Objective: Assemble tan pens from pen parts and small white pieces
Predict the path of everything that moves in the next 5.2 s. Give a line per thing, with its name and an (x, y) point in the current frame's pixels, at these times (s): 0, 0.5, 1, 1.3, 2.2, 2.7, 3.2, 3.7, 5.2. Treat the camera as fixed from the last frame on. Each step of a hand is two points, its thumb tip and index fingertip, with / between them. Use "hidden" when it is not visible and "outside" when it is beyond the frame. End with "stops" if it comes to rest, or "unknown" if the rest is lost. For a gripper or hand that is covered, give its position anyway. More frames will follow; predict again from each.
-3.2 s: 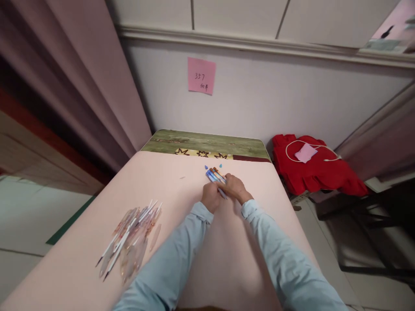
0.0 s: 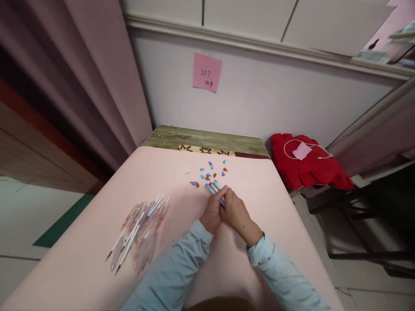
bunch of blue and tan pens: (217, 194) (202, 230) (203, 230) (205, 229) (204, 228) (200, 220) (195, 222) (193, 227) (188, 227)
pile of blue and brown pen caps: (209, 174) (208, 174) (208, 168) (222, 168) (219, 169) (217, 166) (220, 166) (199, 166) (166, 169)
right hand: (224, 206)/(223, 193) (202, 184)/(200, 182) (209, 170)/(209, 170) (201, 169)/(201, 167) (188, 174)/(188, 172) (219, 173)/(218, 174) (225, 176)/(232, 167) (199, 165)/(197, 164) (182, 176)/(180, 173)

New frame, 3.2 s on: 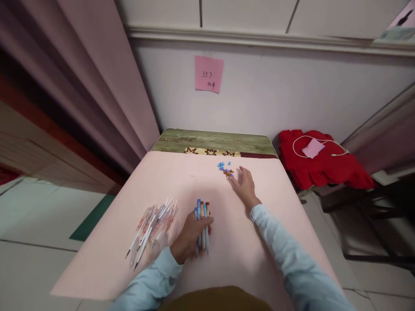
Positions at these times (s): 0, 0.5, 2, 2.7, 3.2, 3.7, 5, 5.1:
bunch of blue and tan pens: (202, 225) (200, 229) (196, 230) (204, 213) (202, 216) stops
pile of blue and brown pen caps: (226, 168) (206, 169) (174, 173) stops
pile of clear pen tubes and white refills: (153, 230) (153, 230) (153, 230) (153, 230) (160, 234) (167, 225) stops
left hand: (214, 218)/(210, 215) (210, 221)/(206, 219) (206, 221)/(202, 221) unknown
right hand: (230, 179)/(237, 170) (205, 168)/(203, 166) (189, 179)/(187, 176) (209, 215)/(209, 205) (180, 241)/(176, 227) (174, 237)/(178, 232) (173, 228)/(175, 222) (175, 227)/(176, 219)

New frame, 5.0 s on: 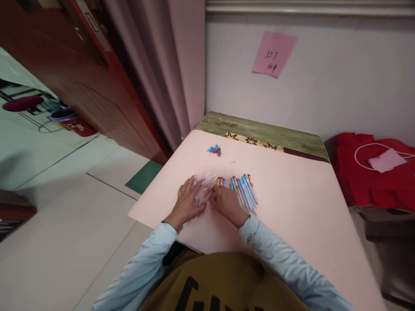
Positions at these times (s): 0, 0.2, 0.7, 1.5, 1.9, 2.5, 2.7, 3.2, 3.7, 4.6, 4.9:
pile of clear pen tubes and white refills: (204, 190) (204, 190) (199, 185) (197, 178) (191, 189) (188, 193) (187, 192) (194, 195) (191, 195) stops
left hand: (203, 204)/(202, 181) (202, 204)/(201, 181) (200, 195)/(198, 175) (197, 188)/(197, 172) (192, 194)/(193, 178) (193, 202)/(186, 179) (186, 196)/(181, 178) (181, 189)/(182, 182) (173, 185)/(180, 180) (166, 188)/(174, 183) (164, 188)/(167, 181)
right hand: (213, 195)/(215, 191) (215, 195)/(215, 189) (207, 185)/(204, 176) (203, 168)/(202, 161) (194, 176)/(190, 175) (196, 187)/(194, 180) (197, 185)/(193, 180) (210, 185)/(208, 180) (218, 189)/(214, 185) (212, 200)/(212, 198) (213, 200)/(212, 198)

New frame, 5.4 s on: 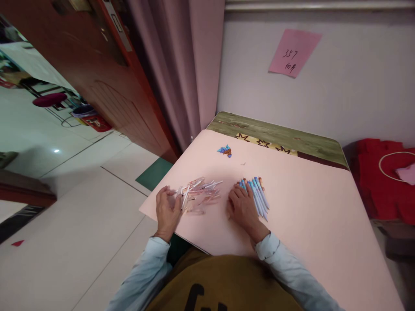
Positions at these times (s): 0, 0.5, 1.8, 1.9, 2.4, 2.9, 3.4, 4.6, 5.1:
pile of clear pen tubes and white refills: (198, 195) (199, 195) (201, 194) (202, 194) (190, 191) stops
tan pen with brown end: hidden hidden hidden hidden (238, 197) (242, 195) (251, 180) (234, 170) (235, 168)
left hand: (180, 196)/(175, 194) (180, 197)/(179, 197) (197, 198)/(189, 181) (197, 198)/(191, 182) (239, 203)/(236, 202) (246, 201)/(240, 207) (254, 180)/(256, 182) (238, 167)/(238, 170) (238, 163)/(238, 168)
right hand: (230, 201)/(228, 200) (233, 202)/(229, 202) (231, 204)/(229, 203) (235, 201)/(233, 199) (263, 205)/(264, 210) (266, 209)/(264, 214) (260, 191)/(251, 200) (245, 173)/(235, 186) (243, 173)/(237, 184)

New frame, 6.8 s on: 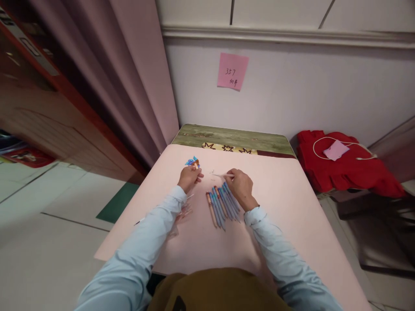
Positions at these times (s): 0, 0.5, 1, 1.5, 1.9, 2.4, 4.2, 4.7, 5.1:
tan pen with brown end: (196, 168) (203, 177) (197, 174) (179, 179) (176, 181) (180, 180) (176, 188) stops
tan pen with brown end: hidden hidden hidden (230, 190) (230, 190) hidden hidden (237, 198) (237, 199)
slim whitish pen piece: (226, 175) (238, 190) (236, 190) hidden hidden hidden hidden hidden hidden
left hand: (204, 171)/(199, 173) (207, 183)/(204, 184) (201, 180)/(197, 180) (181, 184)/(177, 184) (179, 186)/(177, 184) (184, 185)/(181, 184) (183, 181)/(180, 183) unknown
right hand: (228, 176)/(228, 176) (236, 189)/(236, 192) (231, 194)/(230, 197) (215, 214)/(211, 217) (210, 218)/(211, 213) (212, 178)/(216, 181) (209, 183)/(205, 182) (235, 197)/(239, 202) (240, 199)/(241, 203)

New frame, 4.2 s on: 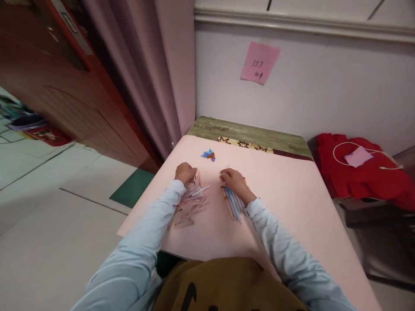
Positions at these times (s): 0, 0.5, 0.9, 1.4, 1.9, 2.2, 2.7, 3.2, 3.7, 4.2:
tan pen with brown end: hidden (252, 192) (253, 193) (223, 172) (217, 165) (215, 164) (211, 167) (208, 162) (216, 164) (234, 163)
slim whitish pen piece: hidden hidden hidden hidden hidden hidden hidden (222, 175) (242, 168) (253, 163)
right hand: (226, 174)/(221, 174) (251, 191)/(253, 196) (256, 193)/(256, 197) (227, 172)/(226, 180) (221, 169)/(222, 178) (219, 169)/(217, 178) (217, 167)/(212, 179) (223, 174)/(223, 184) (241, 174)/(240, 177) (250, 170)/(246, 170)

